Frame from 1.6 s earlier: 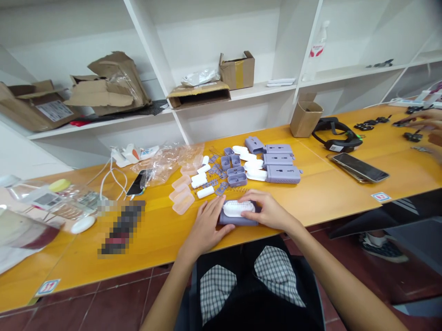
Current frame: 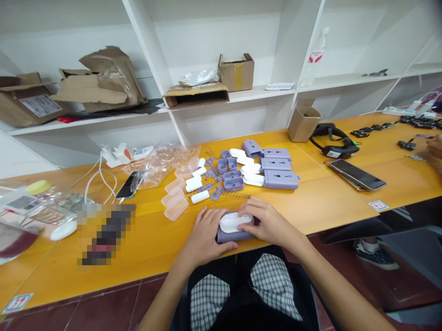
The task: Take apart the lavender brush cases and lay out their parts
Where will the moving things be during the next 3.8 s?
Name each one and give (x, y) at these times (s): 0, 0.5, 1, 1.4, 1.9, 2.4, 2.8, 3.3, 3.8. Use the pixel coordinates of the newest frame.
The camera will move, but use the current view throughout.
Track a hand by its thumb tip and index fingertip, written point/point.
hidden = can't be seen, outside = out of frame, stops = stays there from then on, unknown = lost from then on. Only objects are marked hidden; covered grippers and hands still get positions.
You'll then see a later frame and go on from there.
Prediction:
left hand: (238, 247)/(230, 213) (237, 242)/(230, 209) (235, 235)/(228, 206) (235, 235)/(228, 206) (234, 234)/(227, 205) (235, 234)/(228, 206) (236, 235)/(229, 207) (235, 242)/(229, 212) (236, 248)/(233, 215)
right hand: (239, 226)/(239, 223) (239, 231)/(233, 211) (240, 236)/(234, 211) (241, 235)/(234, 209) (245, 213)/(244, 211) (242, 219)/(240, 214) (240, 217)/(238, 219) (243, 220)/(245, 227) (242, 232)/(237, 216)

